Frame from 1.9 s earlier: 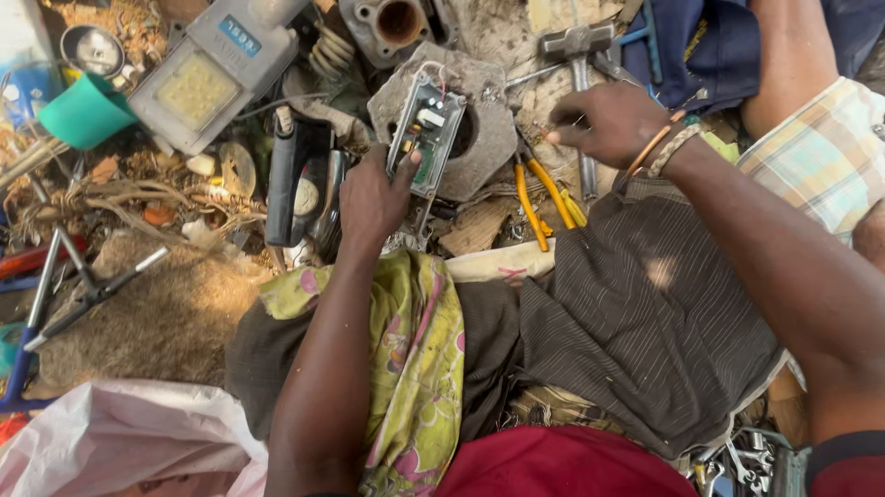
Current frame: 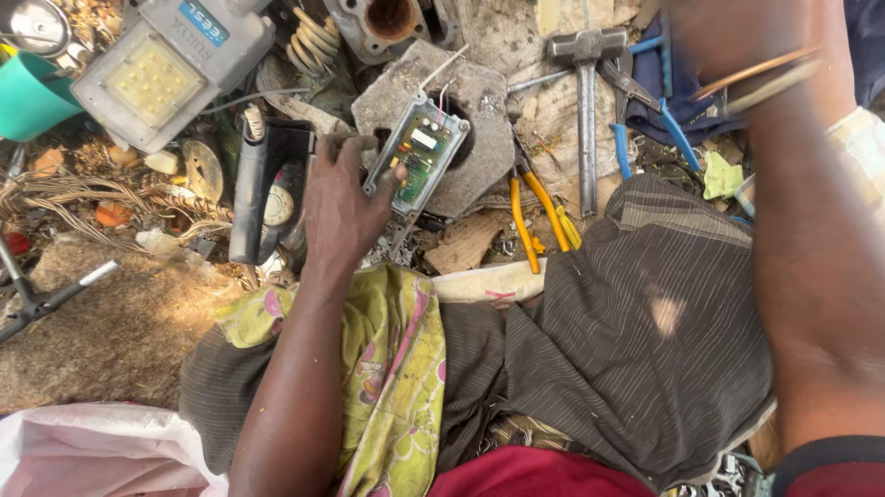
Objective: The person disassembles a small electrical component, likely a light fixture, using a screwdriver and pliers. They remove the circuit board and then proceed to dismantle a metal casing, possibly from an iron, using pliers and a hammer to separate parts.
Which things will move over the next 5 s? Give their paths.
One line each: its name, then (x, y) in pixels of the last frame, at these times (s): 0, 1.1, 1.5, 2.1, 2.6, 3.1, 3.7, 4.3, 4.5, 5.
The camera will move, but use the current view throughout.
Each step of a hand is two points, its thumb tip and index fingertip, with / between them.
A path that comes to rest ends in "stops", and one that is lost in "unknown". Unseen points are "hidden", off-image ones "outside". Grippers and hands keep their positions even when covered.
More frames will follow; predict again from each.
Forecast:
rectangular metal casing: (419, 155) (413, 161) (413, 161) (437, 138) (433, 150) (430, 147) (398, 179) stops
green circuit board: (420, 152) (417, 157) (417, 157) (435, 136) (432, 149) (431, 145) (412, 158) stops
green-handled screwdriver: hidden hidden (631, 160) (599, 187) (455, 170) (442, 173) (537, 217) (679, 229) (538, 215) (454, 206)
left hand: (403, 172)/(371, 145) outside outside (384, 172)/(389, 160) (385, 177)/(425, 145) (426, 185)/(436, 158) (494, 226)/(507, 205) (319, 153)/(338, 134) (286, 136)/(294, 117) (246, 150)/(256, 126)

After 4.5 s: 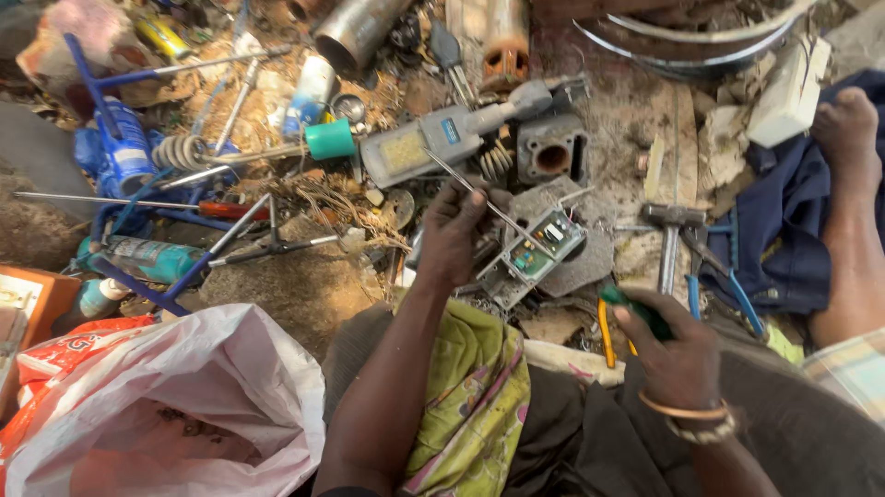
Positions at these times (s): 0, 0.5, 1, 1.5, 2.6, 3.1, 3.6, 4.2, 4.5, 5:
rectangular metal casing: (535, 254) (535, 254) (535, 254) (535, 254) (547, 251) (547, 250) (544, 247) (554, 231) (522, 266) (534, 267)
green circuit board: (539, 247) (539, 247) (539, 247) (539, 247) (546, 248) (547, 249) (543, 250) (557, 234) (523, 268) (538, 264)
green-handled screwdriver: (631, 306) (572, 277) (549, 278) (559, 262) (604, 261) (580, 247) (564, 250) hidden hidden hidden
left hand: (486, 197)/(491, 189) (469, 193)/(475, 185) (488, 204)/(496, 198) (493, 205)/(501, 200) (497, 264)/(523, 252) (505, 259)/(531, 257) (500, 261)/(532, 257) (512, 264)/(516, 269) (515, 253)/(517, 258) (521, 258)/(523, 258)
right hand: (625, 316)/(635, 296) (570, 284)/(573, 268) (579, 276)/(562, 275) (564, 269)/(569, 261) (602, 264)/(631, 239) (571, 252)/(591, 228) (557, 258)/(556, 237) (541, 240)/(530, 253) (538, 222)/(530, 231) (536, 217)/(528, 220)

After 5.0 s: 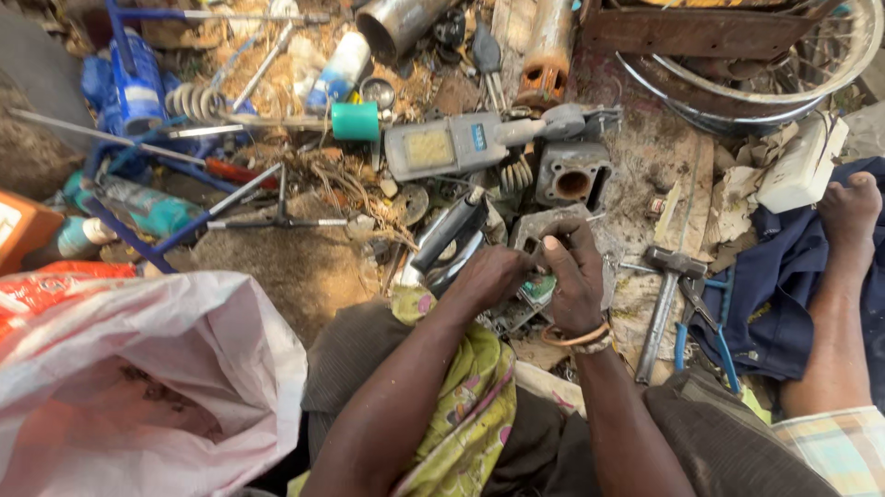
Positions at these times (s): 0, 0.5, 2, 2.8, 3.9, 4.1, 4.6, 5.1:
rectangular metal casing: (535, 290) (547, 281) (540, 288) (550, 272) (554, 292) (558, 269) (547, 290) (535, 292)
green circuit board: (538, 287) (548, 279) (541, 282) (550, 270) (561, 286) (560, 270) (558, 290) (562, 288)
green-handled screwdriver: hidden (557, 270) (585, 254) (619, 258) (718, 302) (712, 317) (694, 323) (649, 313)
left hand: (522, 278)/(524, 278) (544, 273)/(547, 271) (514, 274)/(530, 266) (519, 268)/(520, 270) (431, 316)/(420, 292) (546, 302)/(537, 238) (508, 296)/(556, 263) (534, 298)/(578, 302)
right hand: (551, 243)/(542, 243) (564, 270)/(569, 258) (545, 267)/(564, 240) (590, 266)/(602, 243) (682, 314)/(695, 294) (687, 315)/(699, 302) (670, 319)/(739, 318) (630, 313)/(677, 306)

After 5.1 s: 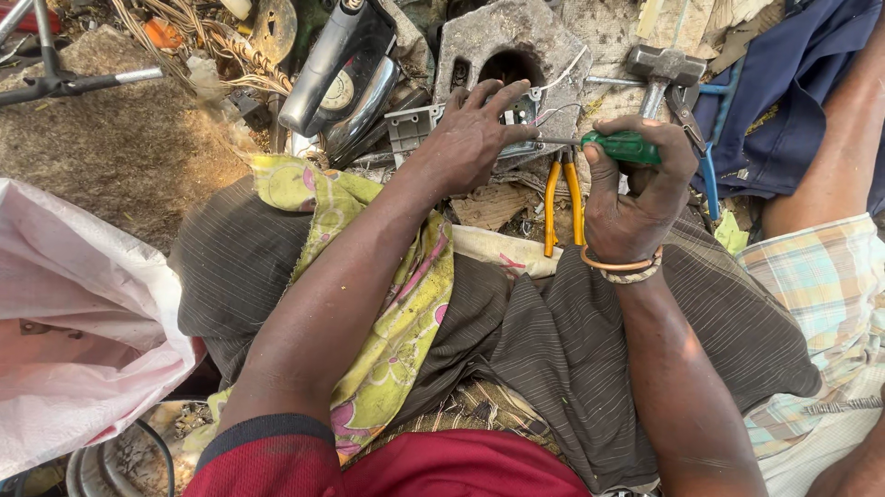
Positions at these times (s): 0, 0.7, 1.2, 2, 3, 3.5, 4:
rectangular metal casing: (477, 131) (505, 129) (471, 127) (485, 123) (491, 131) (471, 135) (465, 135)
green-handled screwdriver: (611, 144) (586, 142) (578, 131) (568, 117) (583, 129) (587, 130) (511, 175)
left hand: (480, 140)/(535, 136) (490, 162)/(542, 109) (486, 151)/(533, 120) (539, 132)/(553, 117) (494, 134)/(539, 122) (501, 146)/(529, 140) (501, 149)/(524, 137)
right hand: (588, 146)/(647, 129) (569, 138)/(598, 115) (579, 110)/(552, 149) (588, 127)/(586, 108) (538, 141)/(556, 102) (542, 142)/(562, 115) (532, 159)/(535, 135)

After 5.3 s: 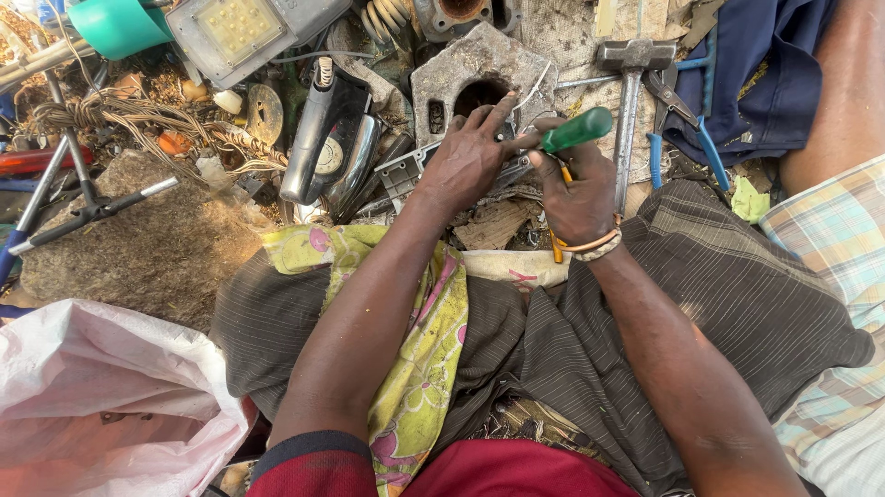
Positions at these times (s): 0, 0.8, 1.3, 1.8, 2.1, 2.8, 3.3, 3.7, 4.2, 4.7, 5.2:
rectangular metal casing: (456, 163) (465, 152) (465, 152) (467, 140) (460, 143) (479, 153) stops
green circuit board: hidden (467, 155) (467, 155) (484, 134) (478, 134) (473, 151) (437, 136) (471, 154) (459, 148) (464, 141) (468, 157)
green-handled screwdriver: (567, 134) (644, 99) (621, 109) (680, 144) (647, 131) (622, 110) (582, 154) (566, 142) stops
blue-handled metal snips: (680, 121) (680, 121) (680, 121) (680, 121) (680, 121) (680, 121) (680, 121) (667, 117) (775, 76) (693, 63) (562, 122)
left hand: (496, 158)/(536, 141) (440, 193)/(434, 180) (68, 448)/outside (488, 143)/(482, 104) (486, 144)/(473, 113) (487, 128)/(469, 74) (440, 111)/(425, 74) (449, 100)/(464, 115) (435, 78)/(448, 84) (448, 79)/(456, 78) (476, 95)/(481, 94)
right hand: (533, 160)/(540, 130) (657, 113)/(660, 85) (672, 110)/(668, 98) (690, 144)/(699, 123) (664, 142)/(671, 120) (644, 127)/(645, 122) (621, 149)/(636, 121) (658, 149)/(701, 120) (765, 113)/(767, 102) (635, 156)/(624, 59) (612, 161)/(584, 91)

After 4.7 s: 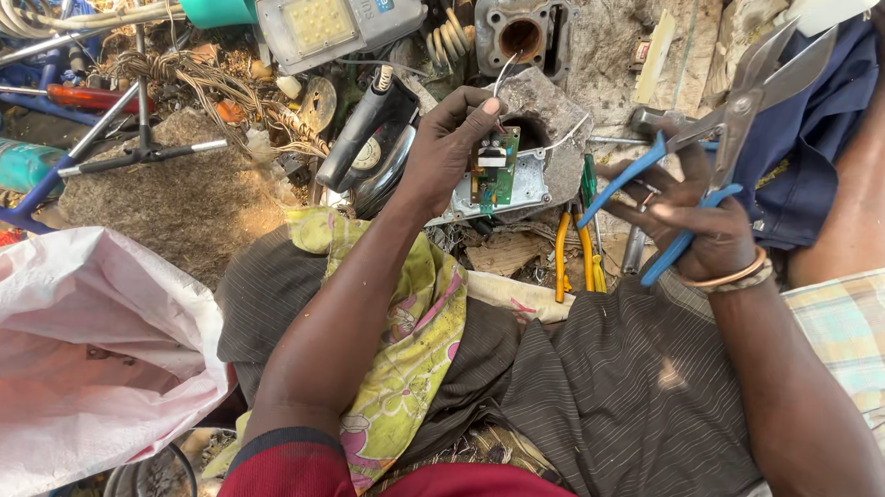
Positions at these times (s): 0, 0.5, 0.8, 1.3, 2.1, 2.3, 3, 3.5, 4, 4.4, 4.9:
rectangular metal casing: (509, 184) (509, 184) (509, 184) (509, 184) (509, 184) (509, 184) (509, 184) (509, 184) (494, 179) (500, 160) (576, 212)
green circuit board: (495, 168) (495, 183) (493, 193) (482, 214) (19, 446) outside hidden hidden hidden hidden hidden
blue-handled metal snips: (719, 138) (588, 168) (583, 175) (574, 189) (619, 144) (631, 130) (650, 144) (664, 153) (675, 168) (650, 191) (673, 190)
left hand: (492, 110)/(499, 111) (514, 129)/(519, 130) (523, 138)/(522, 140) (529, 147)/(526, 151) outside outside unknown
right hand: (651, 214)/(657, 126) (629, 218)/(614, 148) (625, 217)/(610, 156) (616, 225)/(599, 173) (628, 152)/(630, 144) (632, 143)/(636, 131) unknown

